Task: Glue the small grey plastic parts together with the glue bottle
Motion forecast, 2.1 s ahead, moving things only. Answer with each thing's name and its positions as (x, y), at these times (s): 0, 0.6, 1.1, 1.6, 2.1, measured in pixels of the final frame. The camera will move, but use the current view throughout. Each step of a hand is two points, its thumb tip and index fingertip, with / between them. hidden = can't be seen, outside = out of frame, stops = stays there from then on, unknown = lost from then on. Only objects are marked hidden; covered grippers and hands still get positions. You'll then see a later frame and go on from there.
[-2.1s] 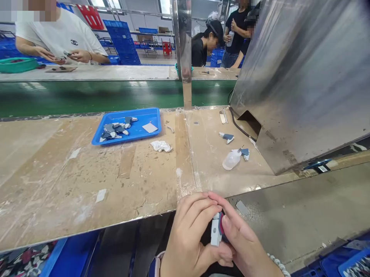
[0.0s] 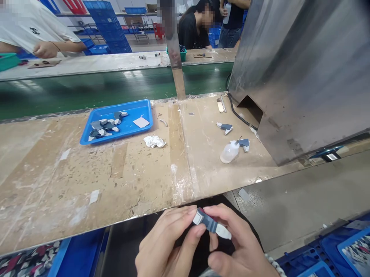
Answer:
grey and maroon plastic part: (212, 225) (218, 240) (212, 218) (209, 213) (210, 215)
left hand: (196, 221)/(198, 216) (202, 234)/(200, 232) (200, 220)/(202, 217) (196, 215)/(197, 211) (198, 218)/(200, 215)
right hand: (207, 265)/(206, 210) (215, 252)/(207, 225) (213, 225)/(202, 211) (210, 220)/(200, 205) (210, 223)/(201, 208)

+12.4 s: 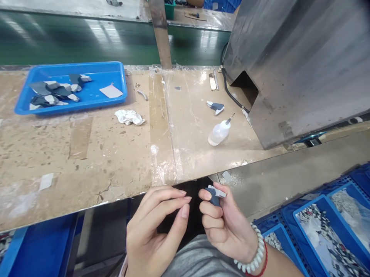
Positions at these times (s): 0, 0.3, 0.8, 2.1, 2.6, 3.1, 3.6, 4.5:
grey plastic part with pale ends: (214, 195) (213, 201) (214, 204) (232, 200) (220, 189) (216, 189) (216, 190) (201, 201)
left hand: (183, 206)/(191, 204) (182, 208)/(192, 205) (182, 208)/(191, 206) (183, 207)/(191, 204) (184, 207)/(192, 205) (184, 207)/(193, 204) (186, 205)/(194, 203) (190, 204)/(198, 194)
right hand: (217, 183)/(211, 201) (216, 189)/(210, 206) (213, 189)/(213, 211) (233, 182)/(227, 209) (222, 180)/(219, 192) (218, 176)/(213, 191) (217, 182)/(214, 193) (208, 184)/(192, 203)

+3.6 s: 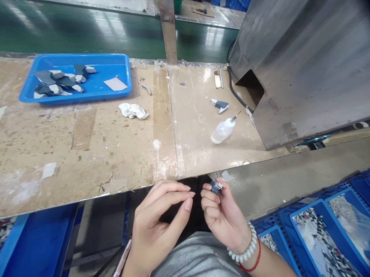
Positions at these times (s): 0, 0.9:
grey plastic part with pale ends: (216, 188) (202, 198)
left hand: (186, 200)/(195, 199) (190, 200)/(199, 190)
right hand: (218, 179)/(214, 190) (209, 181)/(192, 199)

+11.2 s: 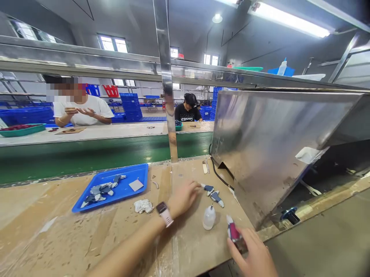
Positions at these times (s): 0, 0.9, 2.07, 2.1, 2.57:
grey plastic part with pale ends: (208, 189) (169, 261) (170, 246) stops
translucent glue bottle: (209, 218) (213, 219) (215, 221) (216, 219) (208, 233)
left hand: (197, 192)/(200, 189) (162, 262)/(169, 262) (167, 262)/(170, 255) (167, 262)/(170, 255) (165, 265)/(172, 256)

